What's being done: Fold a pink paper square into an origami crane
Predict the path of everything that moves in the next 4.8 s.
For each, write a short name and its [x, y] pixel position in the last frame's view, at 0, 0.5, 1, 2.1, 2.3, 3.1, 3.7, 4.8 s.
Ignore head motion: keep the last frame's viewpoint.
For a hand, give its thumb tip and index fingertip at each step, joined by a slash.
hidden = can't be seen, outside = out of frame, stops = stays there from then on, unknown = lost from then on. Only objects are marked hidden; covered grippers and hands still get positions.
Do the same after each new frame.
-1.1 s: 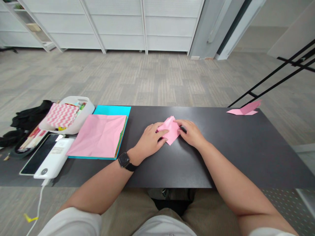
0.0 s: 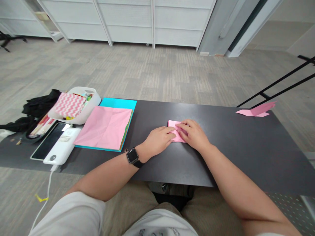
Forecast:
left hand: [173, 139]/[175, 138] [173, 139]/[174, 135] [172, 139]/[175, 132] [170, 137]/[173, 129] [171, 139]/[174, 129] [169, 149]/[178, 135] [172, 141]/[178, 138] [169, 141]/[183, 142]
right hand: [179, 131]/[175, 127] [179, 131]/[175, 127] [179, 131]/[174, 127] [178, 132]/[174, 128] [181, 132]/[176, 127] [187, 136]/[181, 128] [187, 139]/[183, 132] [187, 141]/[183, 129]

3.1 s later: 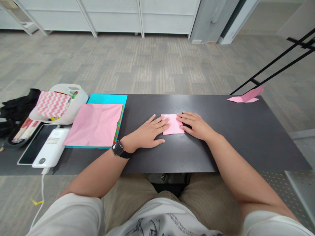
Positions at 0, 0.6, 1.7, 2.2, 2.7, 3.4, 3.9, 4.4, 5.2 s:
left hand: [163, 141]/[171, 127] [165, 133]/[172, 130] [163, 134]/[176, 133] [166, 134]/[177, 134] [173, 141]/[177, 135] [165, 131]/[177, 127] [162, 134]/[168, 126] [162, 144]/[169, 135] [162, 134]/[169, 133]
right hand: [181, 127]/[175, 119] [181, 130]/[176, 123] [181, 132]/[176, 121] [179, 126]/[179, 113] [179, 118]/[182, 107] [179, 124]/[177, 118] [180, 131]/[177, 117] [181, 132]/[177, 117] [176, 115]/[173, 109]

